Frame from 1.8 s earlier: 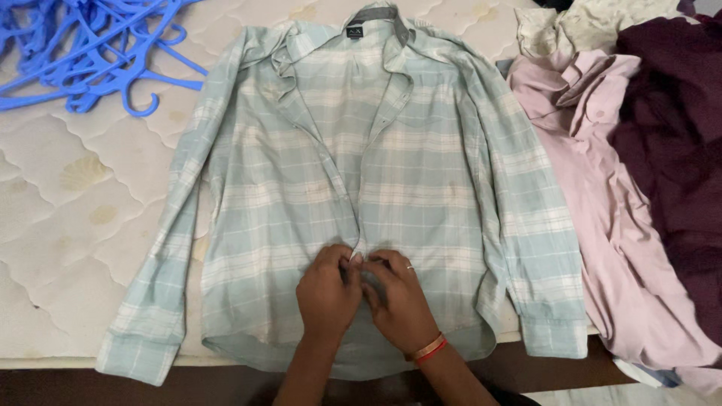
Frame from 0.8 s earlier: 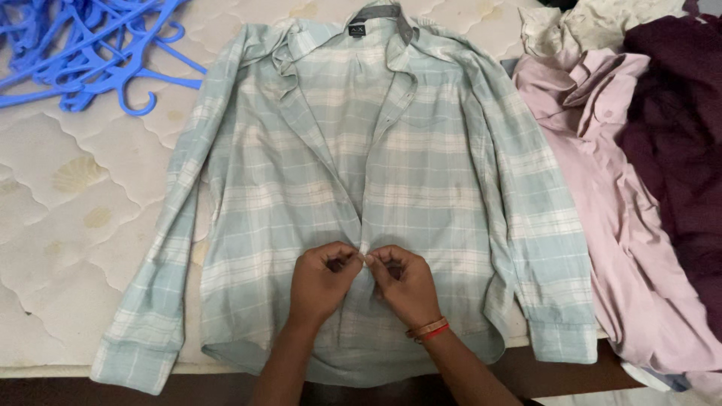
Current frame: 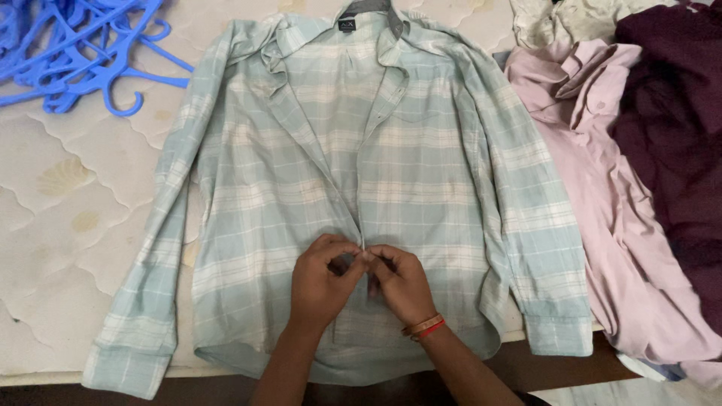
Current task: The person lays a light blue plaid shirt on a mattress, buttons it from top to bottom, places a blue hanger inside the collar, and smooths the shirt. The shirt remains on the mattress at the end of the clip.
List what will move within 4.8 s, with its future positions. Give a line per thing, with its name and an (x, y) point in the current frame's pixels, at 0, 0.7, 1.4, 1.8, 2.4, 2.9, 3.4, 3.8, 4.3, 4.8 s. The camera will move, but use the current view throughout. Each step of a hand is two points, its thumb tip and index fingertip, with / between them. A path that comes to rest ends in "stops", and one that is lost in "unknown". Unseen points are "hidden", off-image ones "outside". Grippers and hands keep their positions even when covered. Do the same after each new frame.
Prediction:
light blue plaid shirt: (347, 192) (347, 190) (348, 198) (351, 205) (363, 246) (370, 233) (362, 214) (362, 201) (361, 180) (363, 190)
blue plastic hanger: (96, 65) (96, 65) (96, 65) (96, 65) (96, 65) (96, 65) (96, 65) (96, 65) (96, 65) (112, 26)
left hand: (367, 255)/(361, 251) (332, 241)/(324, 244) (234, 248)/(225, 239) (287, 342)/(270, 309) outside/(276, 400) (353, 264)/(345, 247) (294, 119)/(269, 89) (309, 101)/(296, 74) (262, 46)/(249, 36) (153, 96)/(149, 76)
right hand: (368, 254)/(358, 260) (390, 235)/(383, 248) (512, 228)/(519, 230) (449, 317)/(457, 303) (480, 383)/(483, 367) (425, 263)/(430, 249) (441, 120)/(461, 103) (423, 93)/(431, 68) (331, 80)/(319, 83) (191, 79)/(172, 72)

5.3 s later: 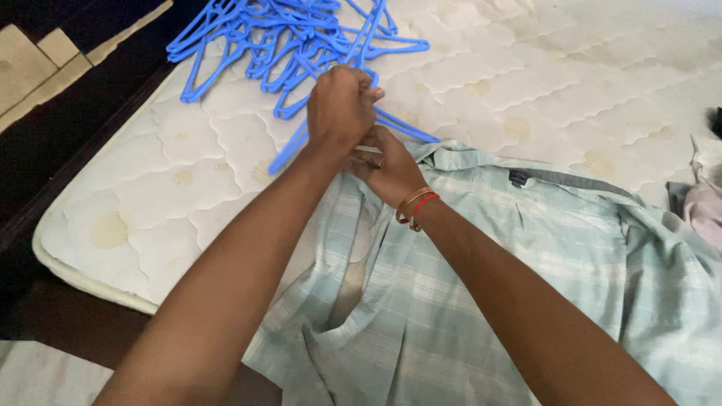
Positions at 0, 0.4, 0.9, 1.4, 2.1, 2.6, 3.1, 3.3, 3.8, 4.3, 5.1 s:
light blue plaid shirt: (485, 293) (485, 293) (485, 293) (485, 293) (485, 293) (485, 293) (485, 293) (485, 293) (485, 293) (485, 293) (500, 286)
blue plastic hanger: (336, 90) (364, 93) (352, 172) (347, 172) (381, 159) (394, 169) (502, 215) (500, 230) (514, 212) (534, 222) (551, 190)
blue plastic hanger: (378, 115) (343, 132) (364, 141) (355, 142) (324, 136) (280, 77) (303, 85) stops
left hand: (377, 95)/(366, 91) (436, 94)/(414, 94) (399, 98)/(399, 115) (296, 166)/(298, 144) (302, 141)/(307, 135) (309, 67)/(294, 41) (374, 161)/(402, 170) (390, 199)/(393, 201) (427, 253)/(426, 240) (438, 236)/(418, 206) (418, 234)/(401, 204)
right hand: (350, 165)/(353, 137) (339, 150)/(341, 134) (376, 158)/(381, 154) (374, 173)/(375, 168) (413, 173)/(410, 167) (430, 180)/(427, 167) (526, 192)/(530, 173) (497, 242)/(508, 215) (501, 245)/(491, 233) (519, 262)/(505, 246) (526, 225)/(514, 208)

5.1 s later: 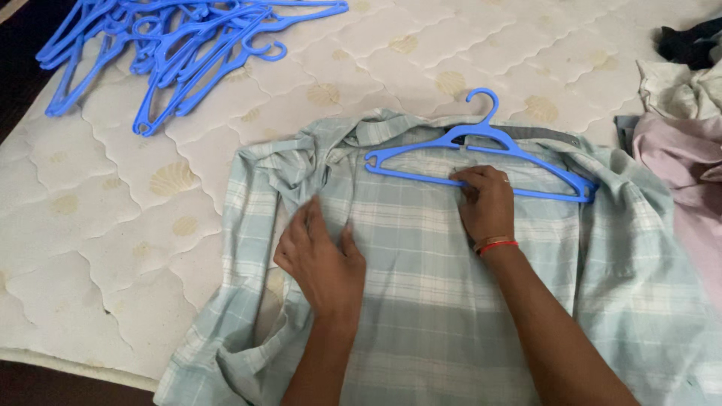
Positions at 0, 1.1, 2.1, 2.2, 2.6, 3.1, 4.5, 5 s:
blue plastic hanger: (479, 156) (471, 142) stops
left hand: (346, 231)/(318, 201) (408, 255)/(390, 228) (426, 268)/(428, 259) (424, 270)/(426, 259) (405, 263)/(402, 234) (403, 259)/(400, 238) (408, 251)/(386, 220) (435, 239)/(411, 200)
right hand: (470, 193)/(454, 177) (493, 224)/(498, 217) (371, 202)/(386, 174) (365, 217)/(377, 186) (370, 189)/(377, 182) (376, 184)/(386, 183) (473, 215)/(472, 196) (473, 191)/(469, 182)

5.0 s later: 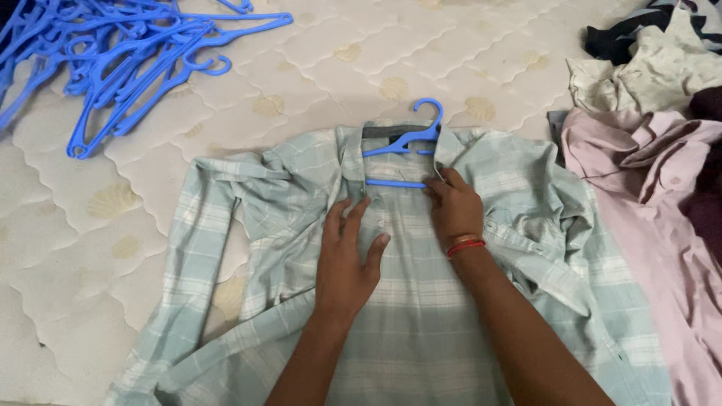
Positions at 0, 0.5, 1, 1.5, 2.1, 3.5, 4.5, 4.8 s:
light blue plaid shirt: (400, 276) (408, 270) (416, 262) stops
left hand: (388, 237)/(364, 200) (401, 177)/(397, 145) (430, 179)/(422, 166) (421, 175)/(417, 171) (419, 175)/(417, 171) (414, 178)/(412, 168) (417, 171)/(406, 182) (415, 174)/(411, 178)
right hand: (429, 189)/(425, 181) (437, 175)/(463, 156) (444, 167)/(448, 168) (431, 179)/(437, 170) (426, 182)/(430, 175) (431, 183)/(429, 172) (426, 181)/(427, 173) (424, 182)/(426, 175)

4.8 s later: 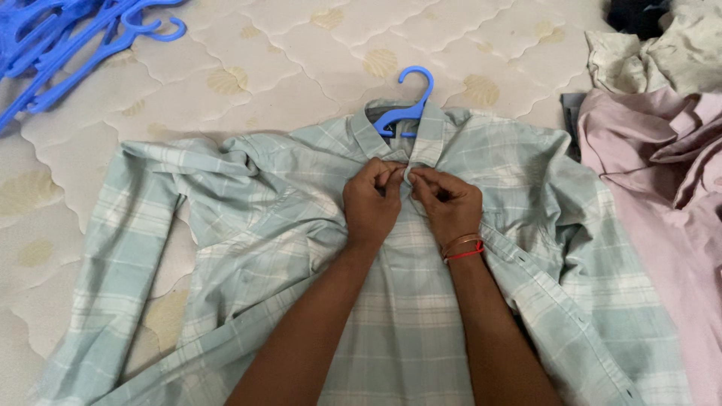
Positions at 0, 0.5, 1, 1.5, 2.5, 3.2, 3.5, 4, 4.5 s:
light blue plaid shirt: (395, 271) (398, 270) (397, 270) (396, 271) (399, 273) (390, 300) (395, 307) (397, 299) (395, 289)
left hand: (401, 170)/(397, 174) (400, 168)/(385, 186) (404, 168)/(399, 175) (411, 170)/(391, 186) (410, 166)/(391, 174) (361, 308)/(341, 273) (391, 318)/(372, 301) (414, 281)/(412, 246) (393, 257)/(388, 227)
right hand: (412, 179)/(414, 170) (415, 178)/(419, 168) (411, 181)/(418, 169) (415, 182)/(421, 178) (423, 174)/(424, 175) (482, 283)/(529, 250) (444, 357)/(466, 335) (422, 281)/(430, 244) (409, 283)/(402, 254)

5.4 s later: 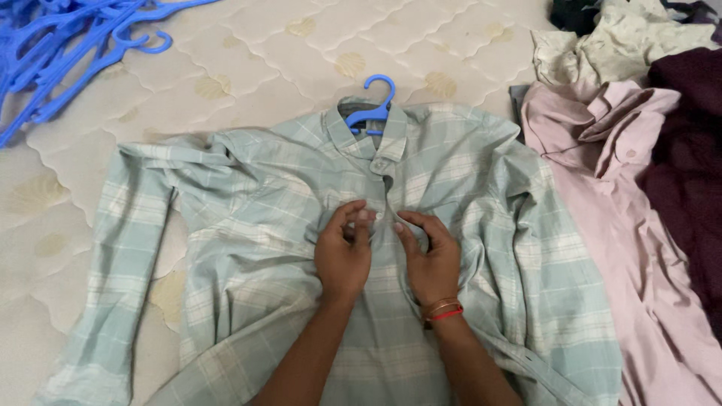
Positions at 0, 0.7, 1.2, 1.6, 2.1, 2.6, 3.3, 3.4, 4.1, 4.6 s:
left hand: (369, 216)/(369, 207) (384, 221)/(380, 213) (384, 219)/(382, 213) (378, 216)/(380, 209) (378, 216)/(380, 208) (379, 216)/(381, 209) (380, 213)/(384, 215) (381, 213)/(384, 217) (378, 214)/(373, 208) (378, 213)/(368, 210)
right hand: (398, 226)/(405, 214) (397, 225)/(394, 215) (397, 227)/(393, 215) (384, 235)/(387, 221) (385, 235)/(389, 214) (386, 233)/(385, 214) (384, 236)/(379, 222) (383, 238)/(379, 225) (382, 235)/(384, 215) (382, 237)/(383, 216)

